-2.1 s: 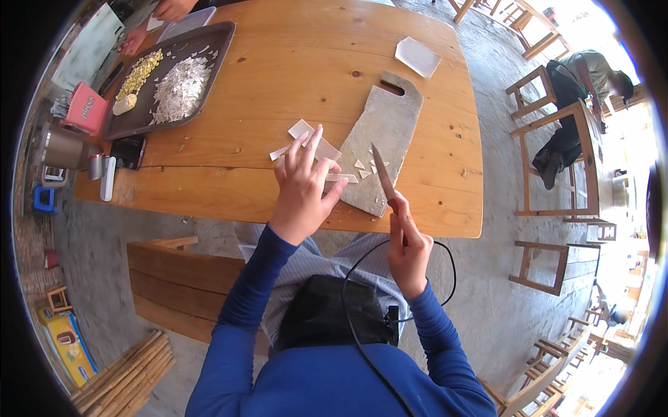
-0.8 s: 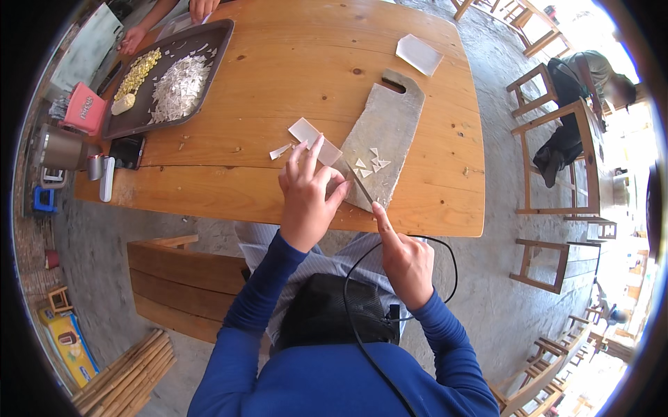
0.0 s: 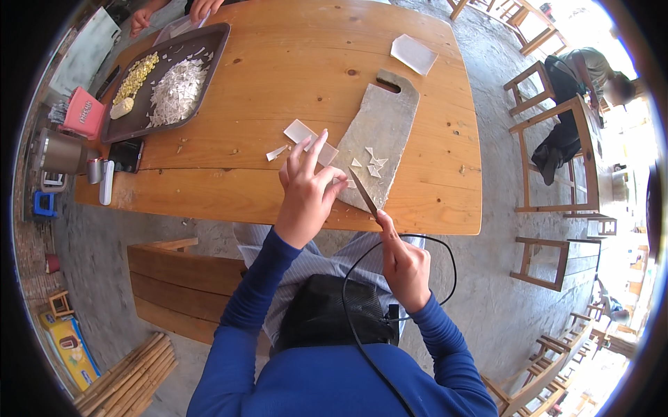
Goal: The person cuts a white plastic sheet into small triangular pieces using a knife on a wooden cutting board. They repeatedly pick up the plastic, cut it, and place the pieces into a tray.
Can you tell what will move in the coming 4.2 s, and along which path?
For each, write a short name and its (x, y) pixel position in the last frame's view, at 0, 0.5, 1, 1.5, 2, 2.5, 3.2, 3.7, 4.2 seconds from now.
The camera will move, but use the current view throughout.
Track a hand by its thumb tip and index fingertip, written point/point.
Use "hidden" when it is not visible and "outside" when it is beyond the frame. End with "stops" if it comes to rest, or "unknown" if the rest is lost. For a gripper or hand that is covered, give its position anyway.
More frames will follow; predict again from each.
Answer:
knife with reddish-brown handle: (373, 210) (367, 204) (365, 199) (363, 201) (356, 198) (353, 196) (366, 209) (358, 200) (370, 204)
left hand: (343, 184)/(338, 182) (342, 184)/(338, 181) (342, 184)/(329, 179) (336, 194)/(327, 191) (335, 195)/(329, 190) (338, 194)/(328, 188) (339, 189)/(335, 185) stops
right hand: (389, 242)/(385, 208) (385, 247)/(376, 205) (380, 238)/(374, 199) (379, 239)/(374, 202) (373, 242)/(364, 198) (369, 243)/(363, 198) (380, 247)/(375, 211) (375, 246)/(366, 204) (379, 239)/(381, 204)

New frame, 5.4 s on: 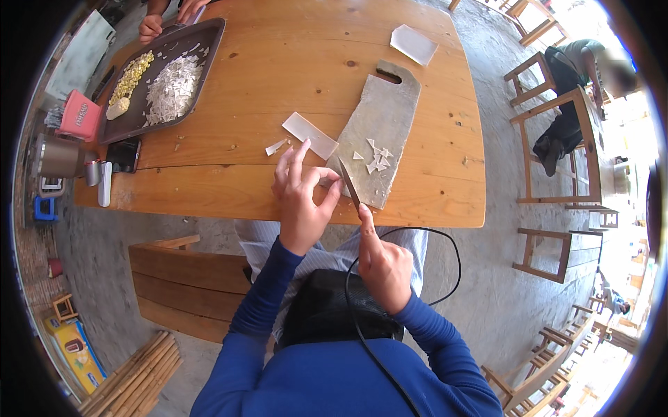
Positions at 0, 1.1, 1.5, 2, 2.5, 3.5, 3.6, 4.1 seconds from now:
knife with reddish-brown handle: (356, 200) (401, 180) (384, 186) (418, 151) (423, 150) stops
bunch of white plastic triangles: (378, 157) (378, 157) (358, 168) (355, 165) (354, 171) (364, 175) (364, 175) (369, 178)
left hand: (336, 184)/(331, 180) (344, 188)/(340, 180) (355, 174)/(342, 153) (370, 185)/(364, 144) (355, 190)/(354, 164) (355, 182)/(365, 170) (356, 182)/(364, 172) (370, 186)/(369, 176)
right hand: (369, 250)/(367, 205) (405, 202)/(409, 180) (398, 219)/(397, 187) (424, 177)/(429, 152) (427, 175)/(431, 151) stops

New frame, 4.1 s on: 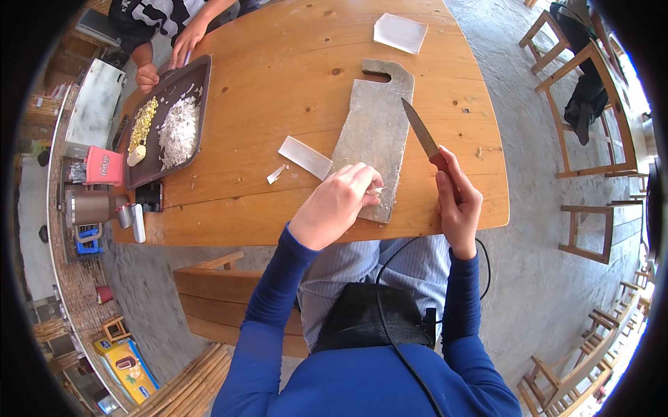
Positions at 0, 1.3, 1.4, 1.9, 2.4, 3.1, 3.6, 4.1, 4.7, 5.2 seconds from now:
bunch of white plastic triangles: (372, 190) (165, 143) hidden hidden hidden hidden hidden hidden hidden hidden
three small white plastic triangles: hidden (361, 195) (361, 195) (356, 197) (363, 195) (373, 194) (374, 195) (330, 166) hidden hidden
left hand: (376, 198)/(373, 187) (168, 136)/(163, 134) (178, 132)/(172, 128) (352, 199)/(343, 189) (358, 203)/(352, 198) (371, 202)/(369, 191) (375, 200)/(373, 190) (324, 171)/(316, 169) (226, 133)/(216, 129) (309, 151)/(287, 144)

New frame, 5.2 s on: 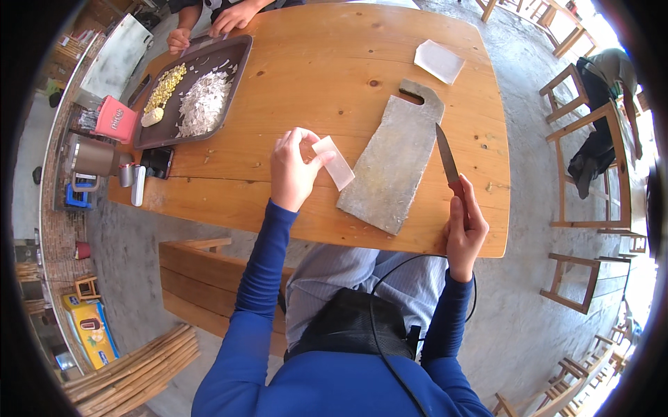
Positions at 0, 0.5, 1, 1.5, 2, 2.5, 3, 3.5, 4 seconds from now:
knife with reddish-brown handle: (453, 177) (453, 176) (406, 191) (399, 190) (399, 190) (401, 190) (401, 189) (404, 190) (414, 200)
rectangular white plastic sheet: (334, 163) (386, 183) stops
left hand: (332, 153)/(313, 141) (364, 155)/(355, 150) (376, 188)/(363, 165) (371, 188)/(358, 168) (370, 187)/(354, 166) (371, 187)/(360, 166) stops
right hand: (455, 201)/(461, 177) (456, 200)/(461, 177) (421, 221)/(414, 188) (421, 224)/(404, 188) (424, 222)/(405, 187) (425, 221)/(407, 188) (430, 226)/(404, 187) (438, 230)/(409, 187) (445, 238)/(418, 199)

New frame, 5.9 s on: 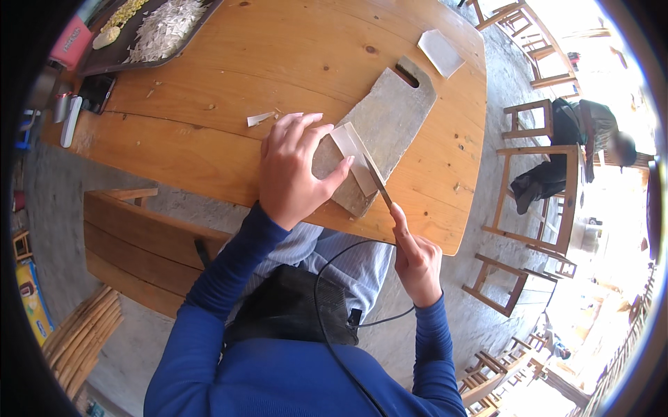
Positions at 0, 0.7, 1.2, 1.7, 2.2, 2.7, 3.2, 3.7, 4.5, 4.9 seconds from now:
knife with reddish-brown handle: (386, 198) (376, 183) (372, 176) (379, 204) (387, 180) (382, 169) (382, 166) (387, 179) (374, 196) (374, 192)
rectangular white plastic sheet: (355, 160) (366, 172) (357, 163) (314, 111) stops
long narrow white plastic strip: hidden (363, 153) (362, 152) (360, 146) (358, 157) (357, 158) (358, 159) (349, 151) (343, 152) (339, 152)
left hand: (341, 155)/(328, 130) (338, 144)/(329, 140) (328, 133)/(318, 130) (358, 156)/(342, 135) (356, 159)/(357, 139) (357, 164)/(355, 142) (358, 165)/(356, 142) (342, 158)/(350, 148) (347, 157)/(344, 154) (346, 159)/(343, 154)
right hand: (405, 242)/(395, 203) (394, 226)/(386, 188) (391, 220)/(381, 177) (390, 238)/(394, 210) (393, 218)/(398, 183) (392, 214)/(392, 170) (394, 213)/(391, 164) (394, 219)/(398, 183) (385, 238)/(386, 199) (386, 239)/(386, 196)

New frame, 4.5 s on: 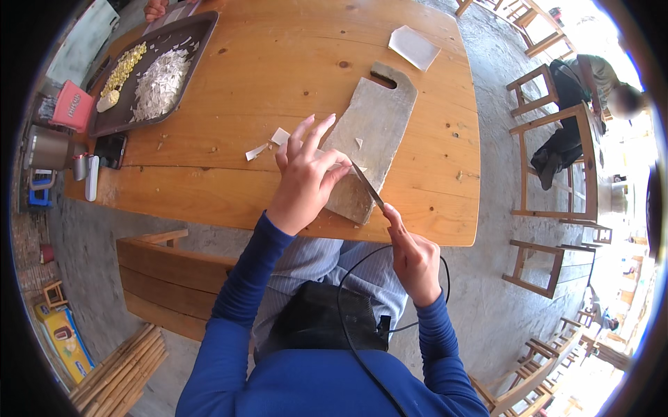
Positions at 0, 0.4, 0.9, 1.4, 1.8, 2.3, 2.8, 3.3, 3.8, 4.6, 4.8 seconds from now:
knife with reddish-brown handle: (379, 202) (378, 198) (369, 188) (377, 202) (368, 199) (367, 199) (375, 209) (372, 211) (364, 200) (375, 203) (385, 204)
long narrow white plastic strip: (340, 167) (336, 167) (338, 168) (342, 173) (338, 176) (338, 180) (339, 178) (334, 179) (332, 179) (333, 187) (334, 188)
left hand: (345, 171)/(342, 169) (345, 172)/(341, 169) (345, 170)/(339, 166) (345, 176)/(333, 176) (340, 179)/(333, 179) (343, 182)/(332, 178) (343, 183)/(339, 179) (343, 184)/(338, 180) (342, 184)/(336, 179) (344, 183)/(329, 177) (333, 192)/(332, 163)
right hand: (399, 241)/(389, 203) (400, 241)/(388, 200) (389, 236)/(377, 192) (390, 237)/(387, 202) (384, 244)/(378, 200) (377, 243)/(376, 199) (392, 244)/(387, 211) (390, 246)/(383, 211) (384, 246)/(372, 202) (384, 236)/(388, 205) (389, 236)/(395, 206)

